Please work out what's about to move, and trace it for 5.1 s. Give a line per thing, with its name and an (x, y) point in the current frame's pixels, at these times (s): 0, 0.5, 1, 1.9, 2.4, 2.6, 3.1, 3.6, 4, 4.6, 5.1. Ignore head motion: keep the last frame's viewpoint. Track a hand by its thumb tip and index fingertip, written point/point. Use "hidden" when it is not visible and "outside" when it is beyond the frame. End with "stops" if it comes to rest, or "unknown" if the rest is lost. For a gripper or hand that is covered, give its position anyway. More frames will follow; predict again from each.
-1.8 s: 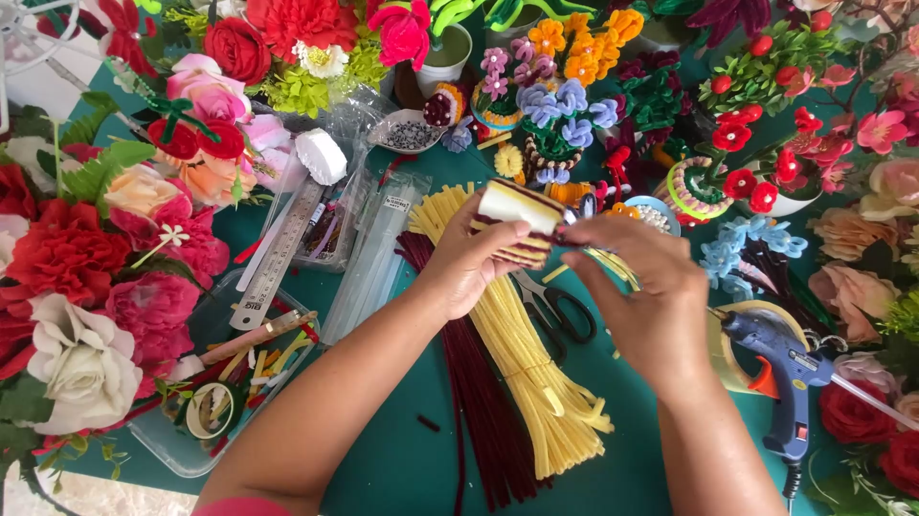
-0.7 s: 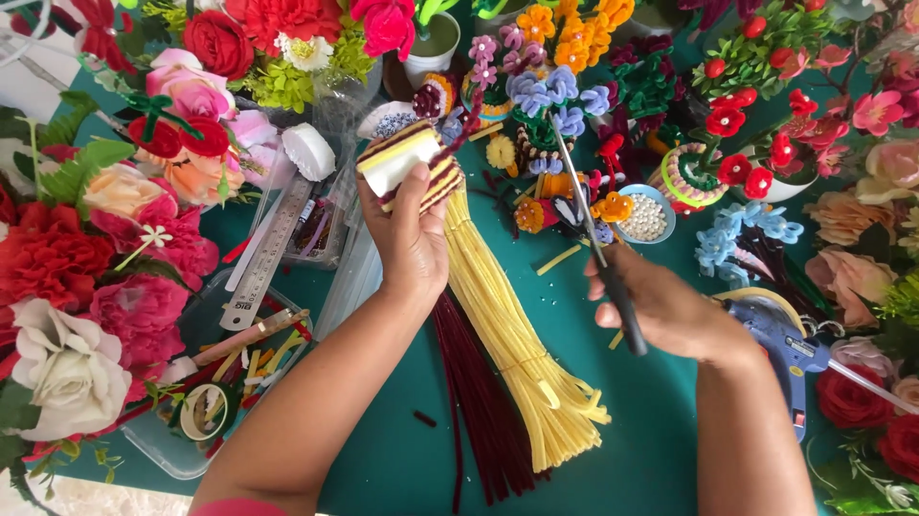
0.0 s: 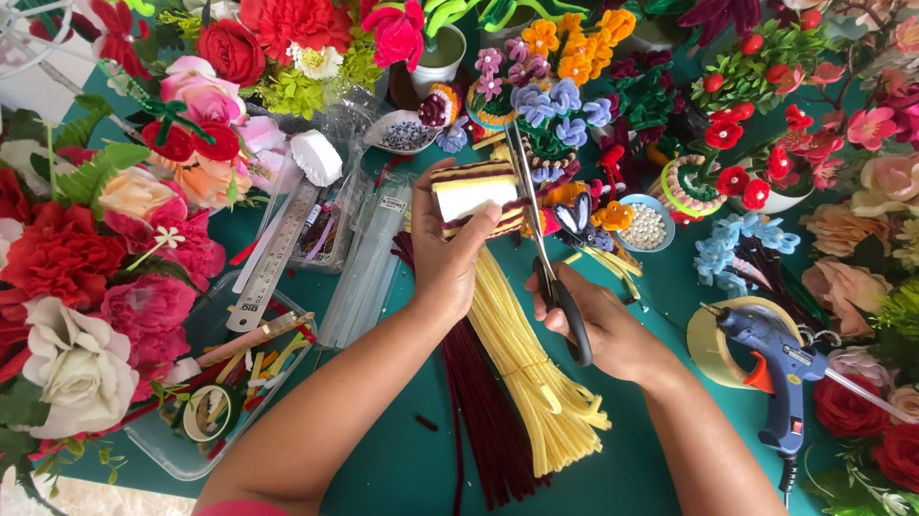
white cup with yellow and maroon stripes: (477, 198) (474, 196) (470, 198) (452, 193) (471, 214) (480, 224) (501, 228) (517, 222) (499, 204) (501, 215) (505, 216)
black-handled scissors: (544, 255) (540, 254) (536, 261) (535, 286) (542, 290) stops
short maroon pipe cleaner piece: (488, 212) (485, 212) (482, 215) (464, 209) (493, 238) (503, 249) (518, 263) (519, 259) (498, 235) (504, 235) (507, 234)
left hand: (499, 211)/(455, 166) (498, 212)/(449, 166) (493, 211)/(445, 164) (478, 204)/(425, 159) (505, 232)/(442, 188) (515, 242)/(445, 198) (534, 253)/(468, 199) (542, 257)/(496, 186) (513, 231)/(482, 158) (515, 231)/(488, 172) (518, 229)/(495, 161)
right hand: (538, 305)/(528, 305) (535, 300)/(526, 308) (530, 304)/(520, 316) (549, 317)/(566, 310) (528, 249)/(536, 231) (529, 244)/(539, 229) (541, 249)/(553, 230) (545, 252)/(541, 240) (613, 219)/(609, 196) (617, 265)/(618, 261) (628, 251)/(621, 255)

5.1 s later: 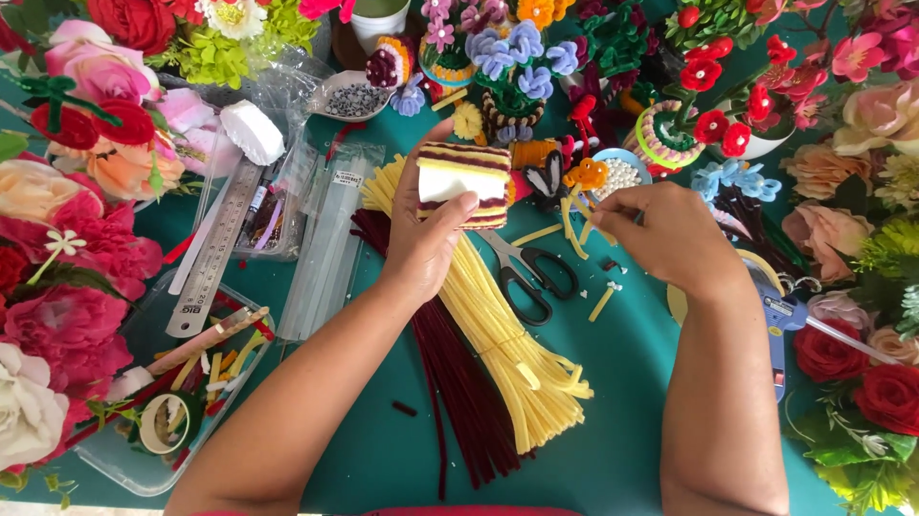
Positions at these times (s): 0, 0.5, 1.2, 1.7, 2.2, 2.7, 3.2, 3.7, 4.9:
white cup with yellow and maroon stripes: (462, 185) (473, 192) (493, 211) (496, 224) (480, 200) (476, 195) (471, 194) (472, 185) (466, 188)
short yellow pipe cleaner piece: (586, 215) (565, 208) (562, 175) (550, 169) (536, 163) (481, 193) (476, 194) (509, 178) (485, 203)
left hand: (477, 199)/(447, 122) (483, 208)/(456, 127) (493, 242)/(493, 150) (492, 267)/(519, 160) (505, 231)/(475, 151) (490, 213)/(459, 141) (485, 201)/(463, 145) (484, 207)/(456, 142) (478, 191)/(454, 140)
right hand: (602, 212)/(595, 216) (576, 227)/(572, 219) (576, 202)/(561, 202) (544, 208)/(530, 186) (566, 193)/(559, 172) (517, 214)/(500, 202) (514, 218)/(505, 204) (548, 212)/(537, 191) (518, 220)/(512, 205)

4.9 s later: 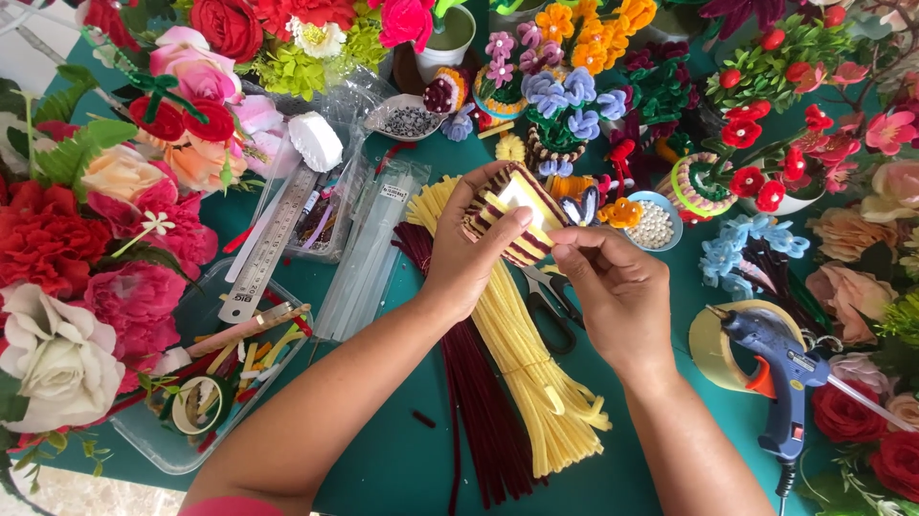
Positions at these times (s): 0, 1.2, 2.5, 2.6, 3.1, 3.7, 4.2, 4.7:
white cup with yellow and maroon stripes: (514, 214) (529, 229) (545, 270) (547, 269) (550, 270) (534, 235) (526, 214) (541, 233)
short yellow pipe cleaner piece: (531, 229) (541, 241) (559, 296) (561, 296) (555, 279) (549, 258) (535, 235) (539, 248)
left hand: (528, 218)/(506, 168) (551, 247)/(534, 184) (575, 294)/(572, 230) (574, 298)/(567, 230) (572, 310)/(568, 230) (558, 260)/(549, 190) (535, 227)/(513, 166) (552, 248)/(543, 191)
right hand: (561, 249)/(557, 234) (585, 243)/(582, 230) (572, 278)/(565, 256) (573, 284)/(567, 260) (574, 293)/(568, 281) (607, 254)/(603, 211) (562, 248)/(559, 244) (579, 257)/(573, 253)

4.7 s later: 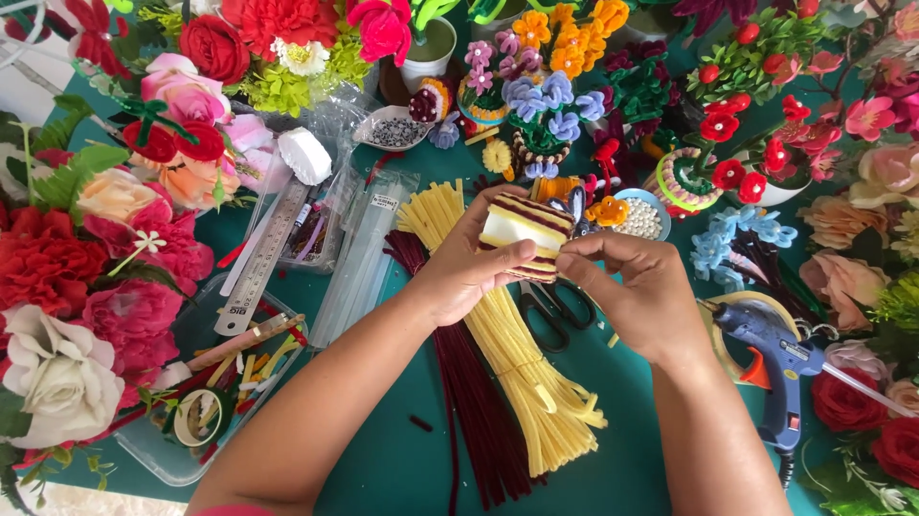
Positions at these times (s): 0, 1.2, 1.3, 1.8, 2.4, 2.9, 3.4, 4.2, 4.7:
white cup with yellow and maroon stripes: (524, 235) (511, 230) (497, 216) (483, 213) (472, 210) (487, 214) (485, 214) (480, 212) (464, 208)
black-handled scissors: (537, 294) (537, 294) (537, 294) (539, 284) (580, 260) (545, 254) (545, 254) (565, 246) (542, 289)
short yellow pipe cleaner piece: (523, 249) (542, 227) (528, 210) (511, 204) (495, 197) (500, 219) (498, 219) (494, 216) (478, 214)
left hand: (533, 248)/(525, 193) (520, 236)/(508, 200) (505, 218)/(494, 180) (501, 216)/(474, 179) (483, 210)/(454, 180) (503, 221)/(478, 182) (503, 219)/(474, 181) (498, 217)/(469, 182) (481, 212)/(445, 181)
right hand: (561, 257)/(555, 253) (595, 235)/(599, 218) (597, 261)/(593, 248) (555, 324)/(572, 304) (578, 324)/(569, 305) (543, 306)/(536, 304) (544, 293)/(545, 310) (557, 284)/(553, 303) (553, 325)/(576, 326)

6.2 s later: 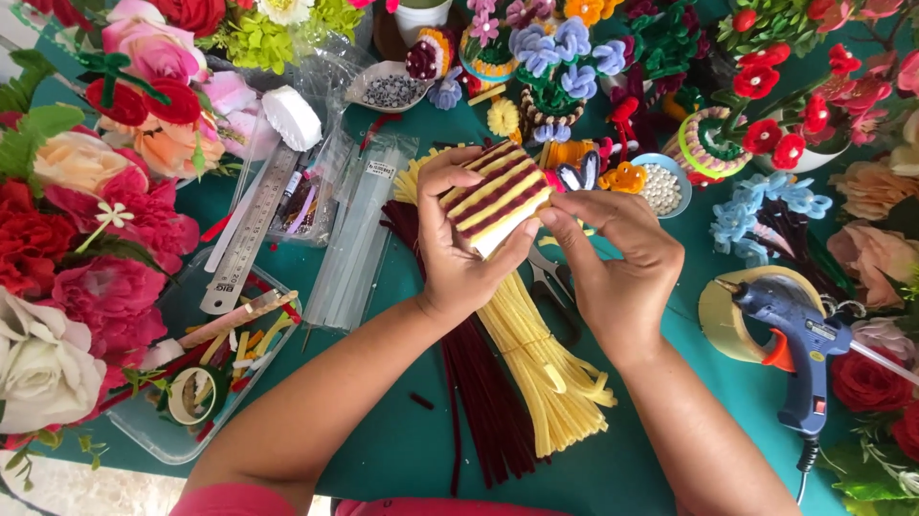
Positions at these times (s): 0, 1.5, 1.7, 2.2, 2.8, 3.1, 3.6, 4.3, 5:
white cup with yellow and maroon stripes: (495, 198) (536, 186) (532, 187) (477, 156) (373, 131) (349, 123) (273, 112) (286, 217) (377, 224)
bundle of yellow pipe cleaners: (513, 312) (513, 312) (513, 312) (513, 312) (487, 298) (481, 303) (516, 290) stops
bundle of maroon pipe cleaners: (471, 348) (471, 348) (471, 348) (471, 348) (471, 348) (471, 348) (471, 348) (544, 347) (676, 272)
short yellow pipe cleaner piece: (514, 234) (534, 204) (533, 206) (462, 186) (361, 174) (343, 171) (278, 152) hidden hidden
left hand: (532, 226)/(466, 170) (513, 189)/(511, 135) (517, 188)/(512, 144) (456, 147)/(453, 116) (304, 132)/(361, 94) (286, 135)/(345, 67) (196, 127)/(260, 36) (341, 182)/(308, 119) (430, 240)/(380, 167)
right hand: (541, 212)/(554, 201) (568, 200)/(561, 204) (564, 202)/(555, 205) (677, 161)/(671, 144) (465, 310)/(479, 230) (457, 316)/(454, 247) (493, 293)/(511, 219) (504, 271)/(492, 227) (697, 269)/(657, 201)

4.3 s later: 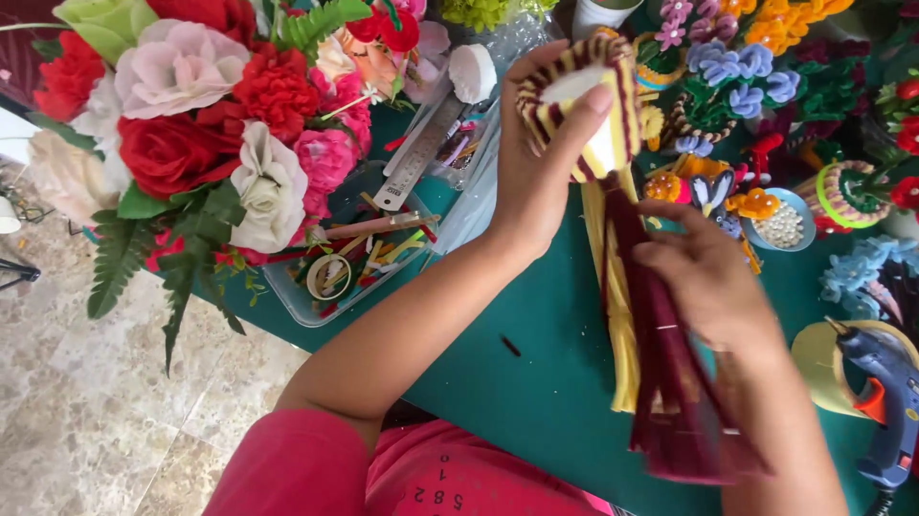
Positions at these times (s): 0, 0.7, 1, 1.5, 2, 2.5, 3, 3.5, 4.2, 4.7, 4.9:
white cup with yellow and maroon stripes: (582, 109) (571, 162) (584, 203) (594, 203) (607, 202) stops
bundle of maroon pipe cleaners: (658, 322) (819, 279) (838, 292) (727, 291) (661, 307) (769, 292) (611, 315) (591, 322) stops
long maroon pipe cleaner: hidden (690, 309) (730, 296) (634, 278) (591, 306) (659, 347) (584, 278) (794, 304) (679, 354) (753, 332) (790, 339)
left hand: (599, 105)/(566, 57) (589, 198)/(568, 124) (601, 246)/(586, 169) (629, 206)/(638, 188) (646, 259)/(652, 249) (664, 348)/(691, 345) (646, 217)/(668, 201) (801, 243)/(799, 233) (708, 127)/(734, 84) (687, 109)/(709, 67) (710, 139)/(736, 111)
right hand: (636, 248)/(632, 209) (845, 278)/(815, 214) (870, 283)/(826, 216) (745, 277)/(715, 219) (688, 244)/(653, 236) (838, 221)/(802, 208) (604, 242)/(610, 214) outside (676, 242)/(669, 252) (717, 226)/(715, 230) (758, 240)/(762, 260)

